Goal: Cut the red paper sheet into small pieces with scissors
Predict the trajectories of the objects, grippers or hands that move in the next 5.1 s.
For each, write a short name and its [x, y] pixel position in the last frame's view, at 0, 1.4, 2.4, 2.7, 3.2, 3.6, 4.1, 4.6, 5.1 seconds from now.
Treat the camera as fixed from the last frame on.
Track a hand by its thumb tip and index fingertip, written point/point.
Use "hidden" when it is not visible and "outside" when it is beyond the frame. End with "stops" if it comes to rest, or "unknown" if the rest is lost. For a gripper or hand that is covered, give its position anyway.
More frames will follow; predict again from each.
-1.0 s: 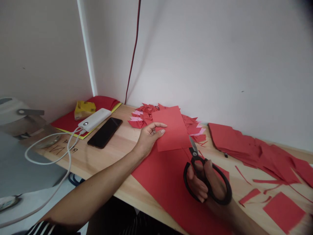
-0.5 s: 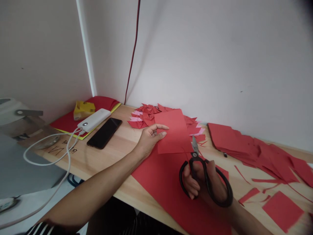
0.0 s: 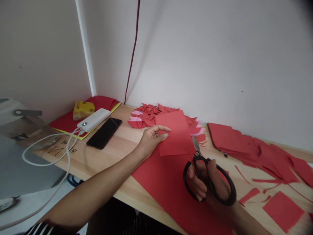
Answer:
small red paper square: [175, 133] [177, 138] [177, 139] [178, 139] [178, 140] [178, 140] [179, 142] stops
left hand: [169, 135]/[169, 132] [172, 138]/[173, 135] [173, 140]/[174, 137] [173, 141]/[174, 137] [173, 140]/[174, 138] [173, 141]/[174, 138] [175, 143]/[176, 140] stops

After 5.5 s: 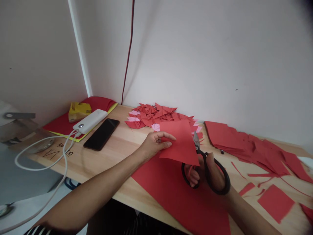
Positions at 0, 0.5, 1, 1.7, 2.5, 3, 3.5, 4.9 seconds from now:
right hand: [211, 153]/[195, 174] [209, 151]/[198, 175] [209, 152]/[202, 179] [210, 149]/[199, 173] [211, 152]/[202, 177] [209, 150]/[196, 173] [209, 150]/[200, 175] [208, 152]/[195, 173]

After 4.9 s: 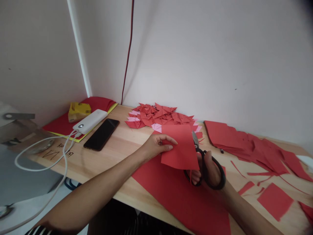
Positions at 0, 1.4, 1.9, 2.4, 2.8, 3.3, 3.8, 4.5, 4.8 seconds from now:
right hand: [208, 151]/[195, 173] [208, 149]/[198, 173] [204, 149]/[197, 173] [202, 150]/[197, 174] stops

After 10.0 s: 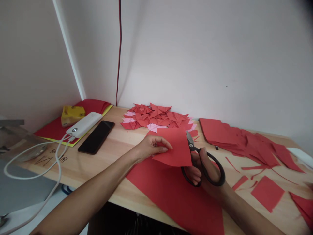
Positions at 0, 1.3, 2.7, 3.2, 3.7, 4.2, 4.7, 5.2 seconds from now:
black-handled scissors: [197, 156] [195, 155] [196, 154] [197, 154] [200, 154] [199, 155] [204, 154] [208, 151]
left hand: [170, 151]/[170, 148] [169, 152]/[168, 150] [169, 153]/[169, 152] [170, 152]/[174, 138] stops
right hand: [202, 147]/[194, 171] [202, 146]/[187, 165] [203, 145]/[188, 163] [204, 145]/[190, 164] [207, 145]/[190, 162] [206, 144]/[193, 164] [212, 144]/[195, 163] [216, 144]/[203, 161]

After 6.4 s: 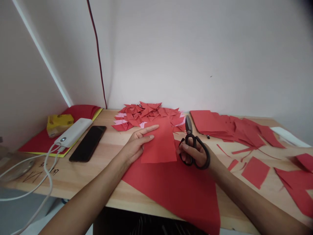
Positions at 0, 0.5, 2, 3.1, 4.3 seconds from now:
black-handled scissors: [191, 141] [188, 143] [182, 151] [183, 151] [210, 148]
small red paper square: [158, 140] [164, 145] [160, 109] [210, 121] [205, 121]
left hand: [156, 137]/[157, 126] [161, 140]/[162, 130] [160, 112]/[158, 101] [207, 123]/[202, 105] [136, 143]/[134, 144]
right hand: [182, 144]/[181, 151] [179, 147]/[181, 154] [178, 158]/[186, 162] [176, 156]/[183, 162] [208, 149]/[217, 153]

